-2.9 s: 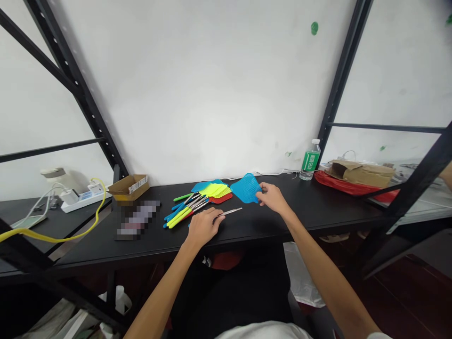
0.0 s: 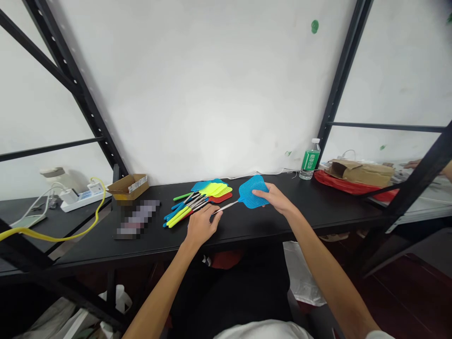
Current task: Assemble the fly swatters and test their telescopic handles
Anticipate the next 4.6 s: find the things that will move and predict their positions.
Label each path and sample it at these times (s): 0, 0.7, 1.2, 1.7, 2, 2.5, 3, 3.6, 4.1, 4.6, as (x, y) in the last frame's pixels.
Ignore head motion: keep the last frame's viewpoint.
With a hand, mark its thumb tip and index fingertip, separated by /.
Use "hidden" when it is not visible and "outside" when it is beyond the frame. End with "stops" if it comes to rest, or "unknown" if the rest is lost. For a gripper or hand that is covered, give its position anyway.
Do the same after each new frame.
blue fly swatter head: (253, 191) (250, 193) (247, 196) (260, 188) (260, 188) (259, 189) (221, 187) (213, 185) (214, 184) hidden
telescopic handle with blue grip: (221, 209) (219, 210) (215, 210) (226, 207) (226, 207) (225, 207) (197, 201) (190, 202) (200, 203) hidden
bunch of colorful fly swatters: (198, 200) (198, 200) (198, 200) (198, 200) (198, 200) (198, 200) (198, 200) (200, 199) (206, 200) (233, 203)
left hand: (220, 212)/(221, 210) (220, 212)/(221, 211) (217, 210)/(216, 211) (222, 212)/(222, 208) (221, 213)/(223, 209) (220, 214)/(222, 209) (196, 204)/(195, 205) (191, 212)/(183, 202) (202, 215)/(195, 202) (237, 225)/(228, 210)
right hand: (252, 191)/(253, 192) (249, 193)/(250, 194) (245, 194)/(245, 193) (260, 185)/(260, 183) (260, 184)/(260, 184) (259, 187)/(259, 187) (254, 188)/(255, 183) (253, 190)/(253, 185) (250, 193)/(250, 187) (240, 210)/(237, 205)

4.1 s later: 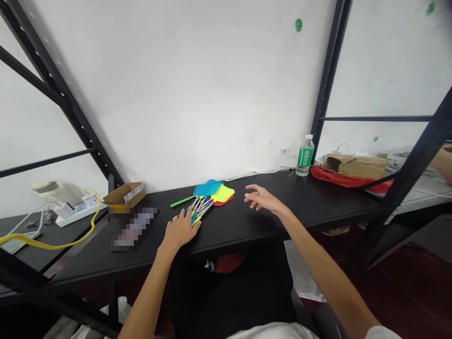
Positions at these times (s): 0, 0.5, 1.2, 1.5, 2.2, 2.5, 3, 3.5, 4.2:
bunch of colorful fly swatters: (202, 205) (229, 206) (229, 208) (230, 207) (229, 207) (226, 205) (223, 206) stops
green fly swatter: (191, 198) (191, 198) (195, 198) (211, 205) (200, 210) (193, 211) (177, 215) (182, 217) (187, 219)
neon yellow fly swatter: hidden hidden hidden hidden (248, 198) (253, 201) (255, 204) stops
left hand: (199, 221)/(191, 208) (234, 228)/(225, 213) (197, 209)/(193, 204) (212, 215)/(214, 208) (216, 217)/(218, 211) (210, 216)/(208, 210) (195, 218)/(196, 214) (202, 221)/(200, 214) (202, 219)/(200, 215)
right hand: (245, 194)/(245, 189) (237, 212)/(234, 208) (223, 226)/(222, 209) (226, 221)/(228, 205) (232, 214)/(231, 204) (238, 211)/(237, 202) (241, 209)/(246, 210) (225, 220)/(230, 217) (242, 203)/(246, 204)

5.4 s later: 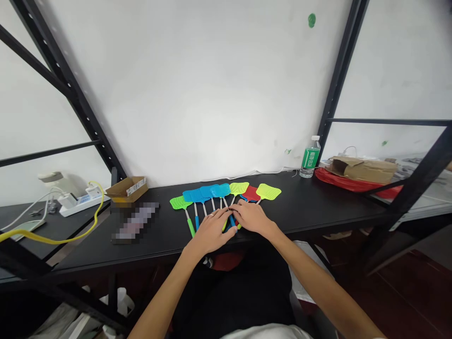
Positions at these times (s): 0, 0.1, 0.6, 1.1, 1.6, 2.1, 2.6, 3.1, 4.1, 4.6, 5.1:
bunch of colorful fly swatters: (225, 204) (225, 205) (227, 205) (221, 204) (222, 205) (224, 206) (224, 205) (219, 204) (210, 204) (209, 205) (199, 202)
neon yellow fly swatter: (259, 202) (261, 201) (265, 199) (252, 195) (254, 195) (265, 197) (259, 197) (248, 196) (226, 201) (240, 204) (246, 195)
left hand: (236, 228)/(236, 212) (234, 228)/(235, 214) (225, 224)/(229, 211) (233, 225)/(232, 211) (250, 236)/(249, 216) (244, 229)/(241, 214) (241, 227)/(245, 216) (243, 228)/(236, 212) (220, 217)/(214, 205) (236, 227)/(236, 214) (217, 220)/(217, 209)
right hand: (234, 211)/(230, 209) (236, 211)/(231, 208) (236, 211)/(240, 209) (237, 214)/(235, 207) (246, 207)/(249, 207) (258, 205)/(262, 206) (251, 207)/(258, 210) (242, 207)/(247, 207) (226, 219)/(225, 210) (242, 210)/(242, 209) (247, 200)/(248, 190)

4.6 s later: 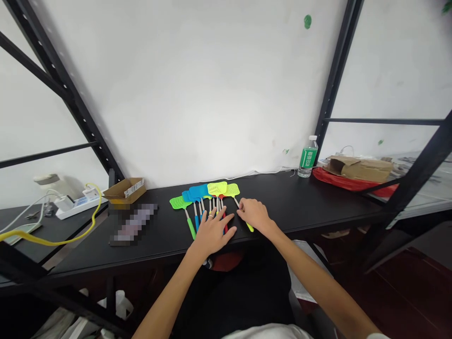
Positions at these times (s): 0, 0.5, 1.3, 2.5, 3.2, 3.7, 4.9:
bunch of colorful fly swatters: (207, 205) (197, 203) stops
neon yellow fly swatter: (238, 204) (245, 196) (245, 191) (243, 197) (246, 195) (253, 192) (248, 190)
left hand: (235, 228)/(234, 215) (216, 220)/(216, 210) (223, 214)/(226, 205) (227, 214)/(230, 214) (227, 213)/(229, 213) (225, 213)/(226, 212) (219, 209)/(218, 209)
right hand: (240, 210)/(240, 209) (246, 200)/(246, 190) (242, 190)/(239, 194) (248, 185)/(240, 194) (251, 182)/(244, 191) (271, 171)/(265, 181) (257, 177)/(251, 187)

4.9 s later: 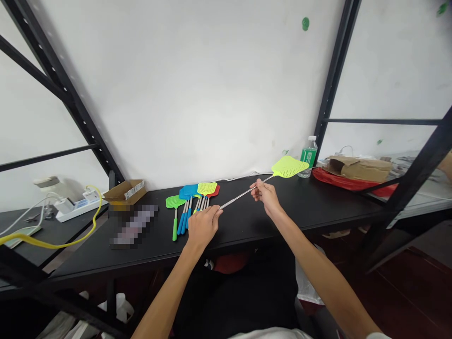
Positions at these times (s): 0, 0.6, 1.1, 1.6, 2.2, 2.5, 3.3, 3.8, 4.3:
neon yellow fly swatter: (249, 191) (248, 189) (247, 188) (248, 188) (240, 188) (239, 188) (219, 188) (211, 193) (206, 193)
left hand: (219, 211)/(219, 211) (203, 207)/(203, 206) (203, 206)/(203, 204) (203, 205)/(203, 203) (180, 204)/(179, 202) (173, 204)/(173, 203) (206, 204)/(208, 201) (185, 194)/(188, 201) (165, 196)/(174, 196)
right hand: (258, 178)/(252, 188) (278, 170)/(272, 180) (272, 173)/(265, 179) (262, 175)/(258, 184) (277, 173)/(272, 180) (278, 174)/(272, 180) (264, 177)/(259, 181) (261, 180)/(255, 181) (287, 173)/(277, 176)

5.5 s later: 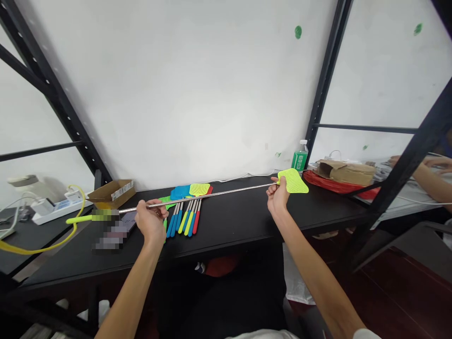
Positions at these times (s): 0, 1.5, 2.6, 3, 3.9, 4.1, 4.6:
neon yellow fly swatter: (203, 196) (214, 197) (234, 195) (241, 193) (240, 201) stops
left hand: (144, 200)/(158, 204) (154, 203)/(158, 218) (187, 199)/(193, 217) (189, 202)/(185, 220) (211, 208)/(203, 230) (210, 207)/(203, 230) (217, 212)/(209, 233)
right hand: (285, 173)/(274, 180) (286, 176)/(274, 183) (272, 176)/(260, 186) (280, 173)/(269, 183) (260, 184)/(247, 195) stops

